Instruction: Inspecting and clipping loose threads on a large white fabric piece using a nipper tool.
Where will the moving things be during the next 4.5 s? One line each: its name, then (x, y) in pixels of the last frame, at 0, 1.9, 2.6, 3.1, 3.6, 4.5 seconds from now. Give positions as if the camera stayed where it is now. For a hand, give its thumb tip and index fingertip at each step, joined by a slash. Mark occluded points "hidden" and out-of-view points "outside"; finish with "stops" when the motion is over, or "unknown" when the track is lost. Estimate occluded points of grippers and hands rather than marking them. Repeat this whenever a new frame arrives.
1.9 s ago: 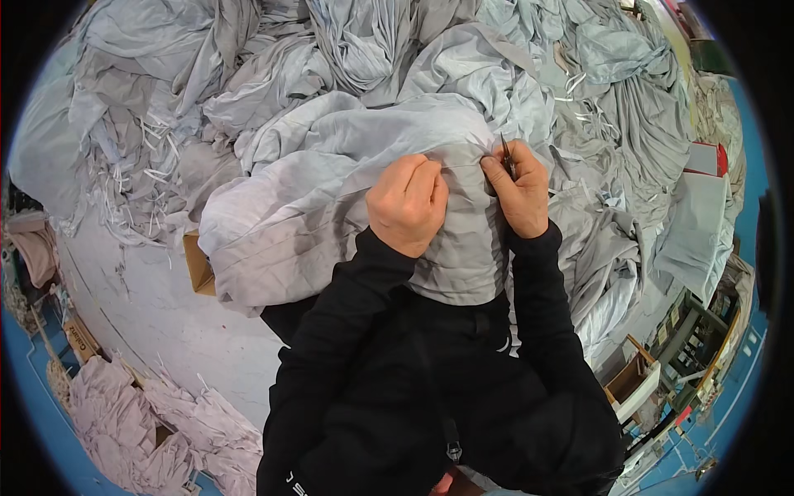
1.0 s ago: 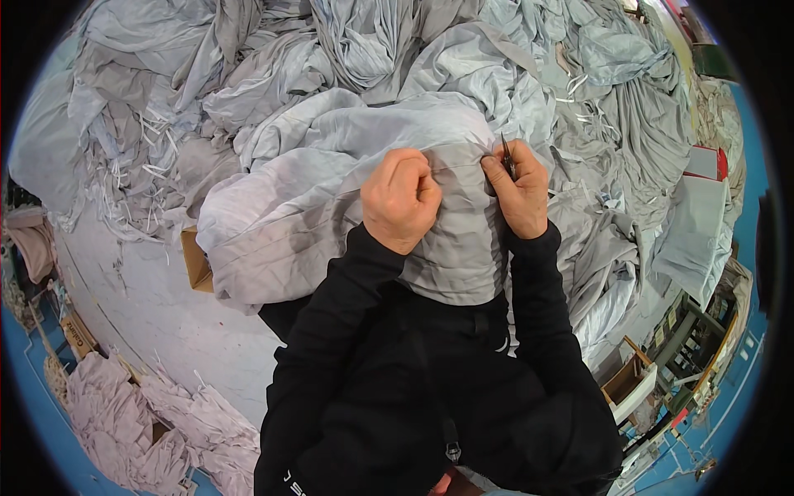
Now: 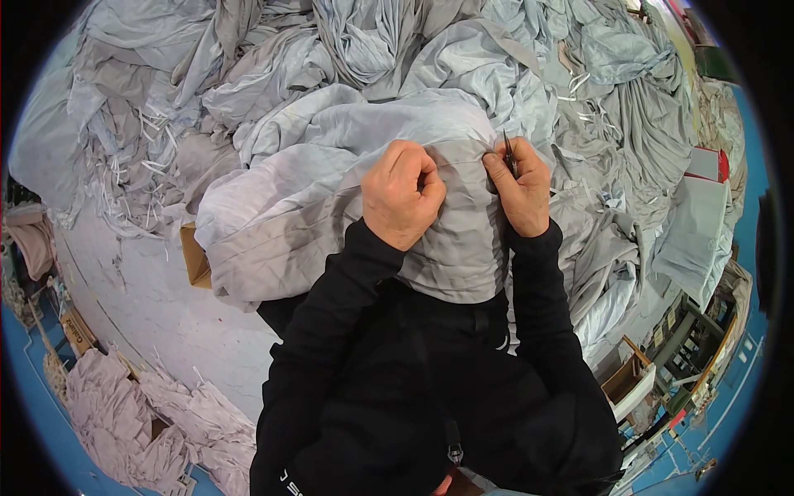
small black thread nipper: (509, 155) (513, 154) (515, 154) (514, 156) (520, 153) (524, 142)
left hand: (425, 170)/(426, 169) (424, 176)/(422, 167) (406, 188)/(409, 184) (301, 231)/(300, 229) (182, 263)/(149, 261) (309, 167)/(302, 173)
right hand: (487, 156)/(493, 157) (491, 155)/(496, 157) (492, 154)/(497, 155) (492, 155)/(497, 156) (498, 152)/(502, 151) (509, 140)/(514, 142)

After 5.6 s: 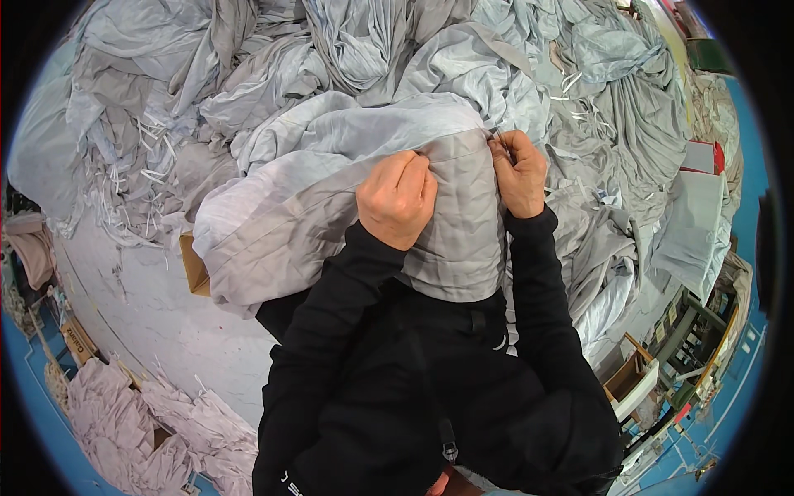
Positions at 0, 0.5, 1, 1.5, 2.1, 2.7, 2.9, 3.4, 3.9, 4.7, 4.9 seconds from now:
large grey and pale blue fabric piece: (356, 188) (353, 188) (405, 183) (392, 199) (366, 206) (389, 221) (382, 190) (371, 187) (371, 184) (360, 188) (361, 189)
small black thread nipper: (504, 148) (503, 149) (516, 153) (510, 149) (498, 143) (577, 247) (542, 151) (505, 171) (493, 166) (479, 162) (480, 163)
left hand: (420, 167)/(424, 160) (404, 171)/(406, 166) (427, 169)/(411, 148) (339, 233)/(333, 231) (286, 241)/(283, 235) (218, 265)/(213, 265) (262, 195)/(253, 190) (439, 182)/(439, 164) (432, 174)/(428, 177) (411, 174)/(400, 163) (431, 189)/(420, 163)
right hand: (493, 142)/(497, 143) (490, 142)/(494, 144) (499, 141)/(496, 139) (491, 144)/(490, 129) (480, 149)/(475, 130) (542, 251)/(550, 239) (512, 158)/(520, 156) (490, 160)/(490, 154) (477, 156)/(482, 152) (463, 159)/(473, 152) (464, 157)/(474, 152)

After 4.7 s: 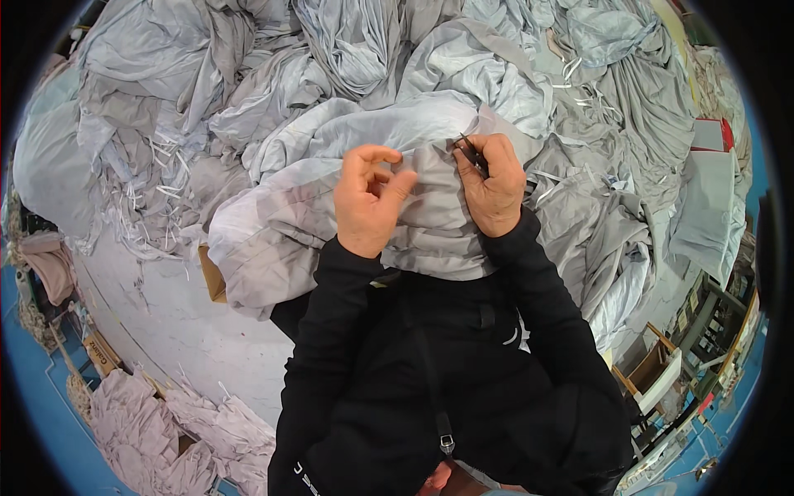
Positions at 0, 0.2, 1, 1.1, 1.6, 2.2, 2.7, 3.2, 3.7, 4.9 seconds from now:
small black thread nipper: (474, 154) (474, 155) (465, 173) (460, 177) (428, 181) (427, 180) (423, 183) (417, 187) stops
left hand: (406, 171)/(394, 162) (428, 185)/(414, 160) (398, 169)/(400, 169) (397, 169)/(396, 171) (402, 178)/(397, 179) (404, 182)/(396, 187) (400, 184)/(393, 188) (390, 181)/(386, 187) (392, 181)/(387, 187) (404, 189)/(395, 194)
right hand: (458, 152)/(467, 145) (458, 150)/(467, 144) (450, 180)/(453, 154) (446, 188)/(449, 159) (434, 193)/(434, 168) (428, 195)/(434, 169) (431, 193)/(434, 175) (429, 198)/(428, 178) stops

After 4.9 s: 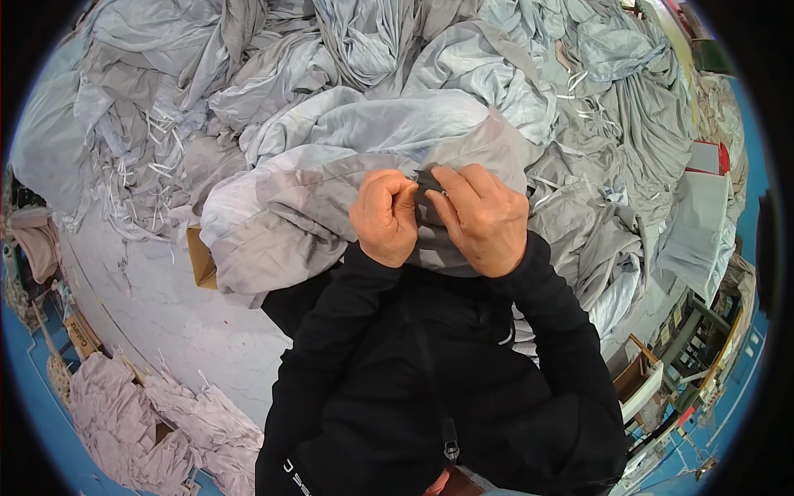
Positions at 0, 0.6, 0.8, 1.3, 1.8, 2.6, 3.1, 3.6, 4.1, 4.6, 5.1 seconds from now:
small black thread nipper: (429, 181) (424, 181) (422, 182) (446, 174) (452, 172) (431, 171) (422, 172) (418, 171) (415, 176) (409, 177) (436, 165)
left hand: (415, 180)/(406, 184) (411, 183)/(404, 185) (410, 183)/(402, 186) (386, 178)/(384, 183) (419, 178)/(413, 161) (401, 165)/(400, 164) (402, 168)/(397, 174) (400, 173)/(396, 178) (393, 172)/(390, 175) stops
right hand: (438, 193)/(440, 171) (440, 192)/(436, 170) (440, 195)/(434, 173) (451, 186)/(453, 161) (453, 185)/(458, 160) (440, 184)/(440, 158) (433, 184)/(431, 161) (429, 182)/(428, 160) (429, 187)/(428, 167) (423, 189)/(418, 170) unknown

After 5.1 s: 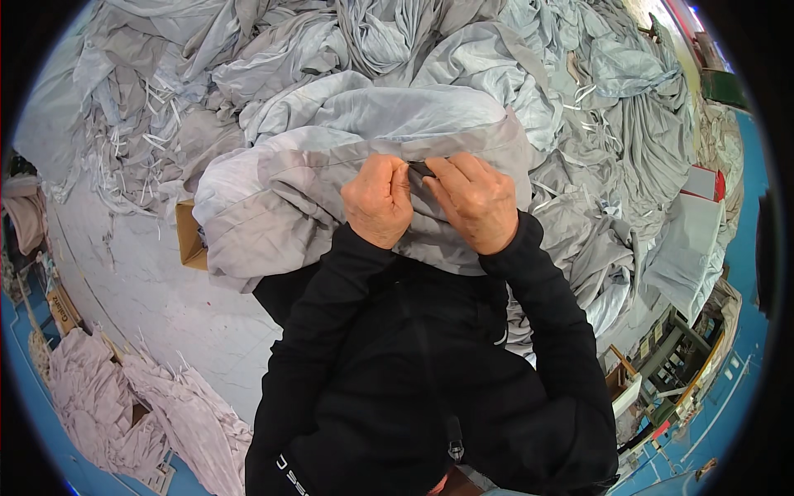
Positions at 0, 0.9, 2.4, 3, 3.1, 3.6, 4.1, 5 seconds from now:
large grey and pale blue fabric piece: (355, 175) (361, 174) (385, 162) (381, 164) (380, 165) (377, 165) stops
small black thread nipper: (452, 159) (502, 144) (500, 150) (498, 146) (496, 146) (495, 145) (491, 145) (471, 164)
left hand: (402, 162)/(400, 166) (155, 242)/(161, 246) (446, 146)/(451, 140) (412, 147)/(411, 146) (419, 149)/(415, 146) (451, 155)/(441, 152) (442, 158)/(430, 154) (438, 156)/(437, 156)

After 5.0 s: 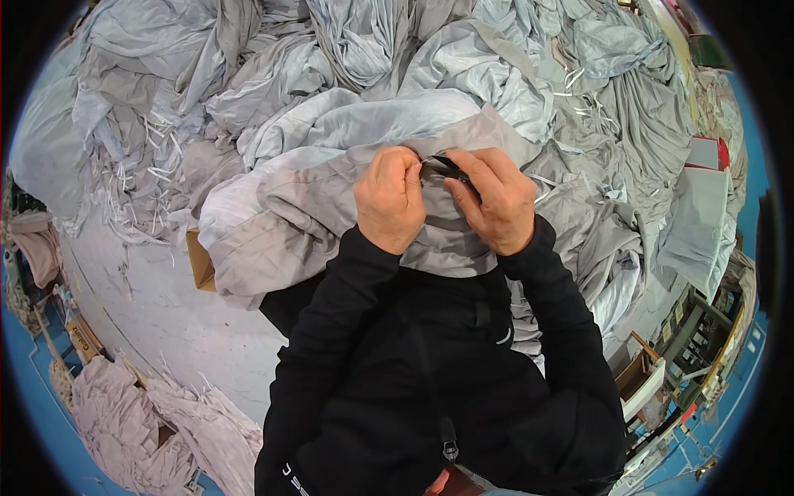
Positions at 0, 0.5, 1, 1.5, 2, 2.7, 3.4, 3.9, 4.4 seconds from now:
large grey and pale blue fabric piece: (354, 184) (353, 185) (352, 184) (364, 180) (374, 176) stops
small black thread nipper: (448, 167) (438, 170) (454, 163) (497, 126) (492, 122) (486, 126) (485, 125) (484, 128) (458, 154)
left hand: (416, 164)/(413, 164) (418, 170)/(414, 170) (367, 183)/(370, 179) (277, 220)/(255, 199) (452, 150)/(455, 135) (441, 150)/(437, 142) (421, 149)/(414, 153) (437, 149)/(435, 150) (430, 144)/(427, 150)
right hand: (453, 183)/(454, 153) (448, 182)/(445, 155) (457, 175)/(459, 153) (474, 135)/(476, 117) (470, 124)/(473, 129) (467, 126)/(468, 132) (466, 128)/(469, 135) (466, 130)/(468, 134) (463, 171)/(472, 144)

